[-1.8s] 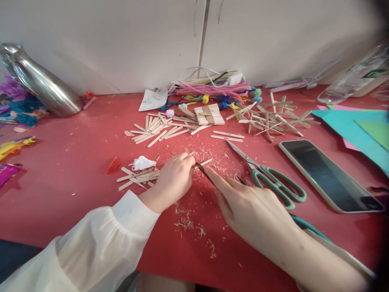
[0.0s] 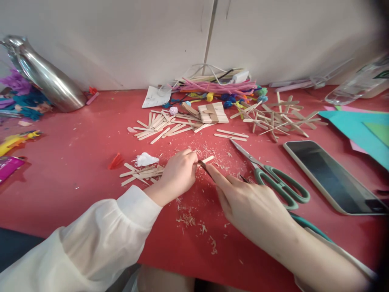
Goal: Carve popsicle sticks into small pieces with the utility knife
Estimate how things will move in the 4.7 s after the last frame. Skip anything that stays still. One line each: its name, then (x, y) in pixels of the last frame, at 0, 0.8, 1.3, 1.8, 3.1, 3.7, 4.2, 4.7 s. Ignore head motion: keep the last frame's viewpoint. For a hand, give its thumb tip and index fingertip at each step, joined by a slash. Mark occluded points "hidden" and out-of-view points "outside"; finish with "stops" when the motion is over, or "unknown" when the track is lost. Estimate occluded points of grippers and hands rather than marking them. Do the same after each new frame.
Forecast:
wooden popsicle stick: (205, 161) (208, 163) (203, 151) (202, 146) (220, 160) (222, 163) (205, 146) (202, 146)
green utility knife: (211, 175) (211, 176) (235, 157) (222, 162) (212, 163) stops
left hand: (192, 162)/(195, 170) (191, 164)/(196, 170) (193, 157)/(193, 162) (193, 154)/(192, 158) (219, 172)/(212, 188) (217, 173)/(209, 189) (205, 155)/(202, 171) (198, 151)/(202, 162)
right hand: (226, 191)/(209, 165) (224, 189)/(209, 165) (227, 161)/(226, 140) (218, 166)/(217, 152) (217, 172)/(221, 178) (217, 174)/(217, 177) (228, 167)/(232, 177) (261, 171)/(263, 166)

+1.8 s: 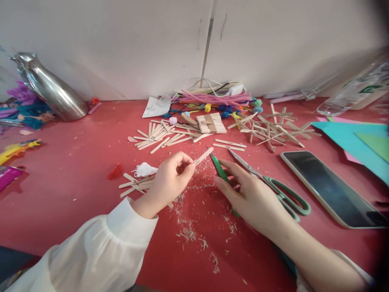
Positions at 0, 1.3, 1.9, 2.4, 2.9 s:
wooden popsicle stick: (202, 157) (220, 173) (222, 175) (205, 159) (202, 158)
green utility knife: (222, 174) (212, 176) stops
left hand: (194, 166)/(192, 169) (219, 185)/(213, 201) (217, 185)/(210, 202) (205, 167)/(202, 183) (198, 163)/(202, 174)
right hand: (218, 177)/(217, 163) (217, 185)/(221, 191) (217, 187)/(217, 190) (228, 180)/(232, 190) (261, 182)/(263, 177)

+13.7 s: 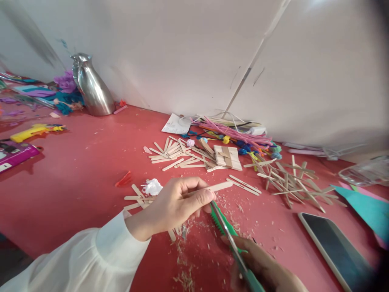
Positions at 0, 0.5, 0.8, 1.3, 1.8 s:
wooden popsicle stick: (217, 187) (211, 176) (223, 184) (216, 183) (201, 168)
green-handled scissors: hidden hidden hidden (248, 240) (250, 230)
left hand: (214, 193)/(212, 205) (207, 184)/(204, 196) (210, 193)/(215, 199) (208, 190)/(214, 198) (199, 176)/(206, 182)

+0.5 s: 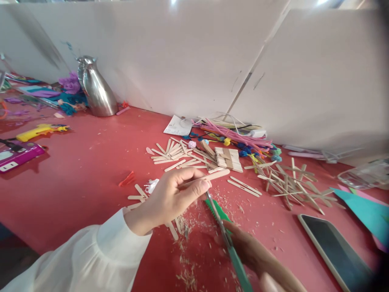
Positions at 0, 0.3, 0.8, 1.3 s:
wooden popsicle stick: (214, 176) (225, 184) (218, 183) (204, 169)
green-handled scissors: hidden hidden (249, 240) (251, 230)
left hand: (210, 184)/(207, 196) (214, 193)/(218, 198) (211, 190)/(217, 198) (202, 177)/(208, 183)

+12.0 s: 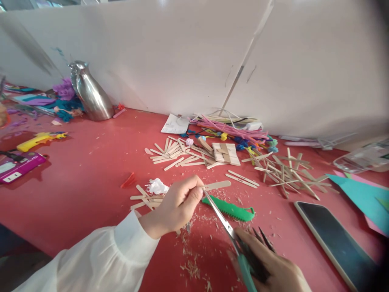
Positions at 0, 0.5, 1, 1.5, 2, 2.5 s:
wooden popsicle stick: (214, 186) (211, 181) (206, 178) (215, 188) (214, 187) (209, 182)
green-handled scissors: hidden hidden (226, 228) (237, 243) (237, 242) (234, 235)
left hand: (203, 187)/(196, 201) (205, 182)/(201, 196) (200, 177)/(195, 191) (202, 190)/(201, 203) (203, 188)/(198, 204) (206, 183)/(196, 199)

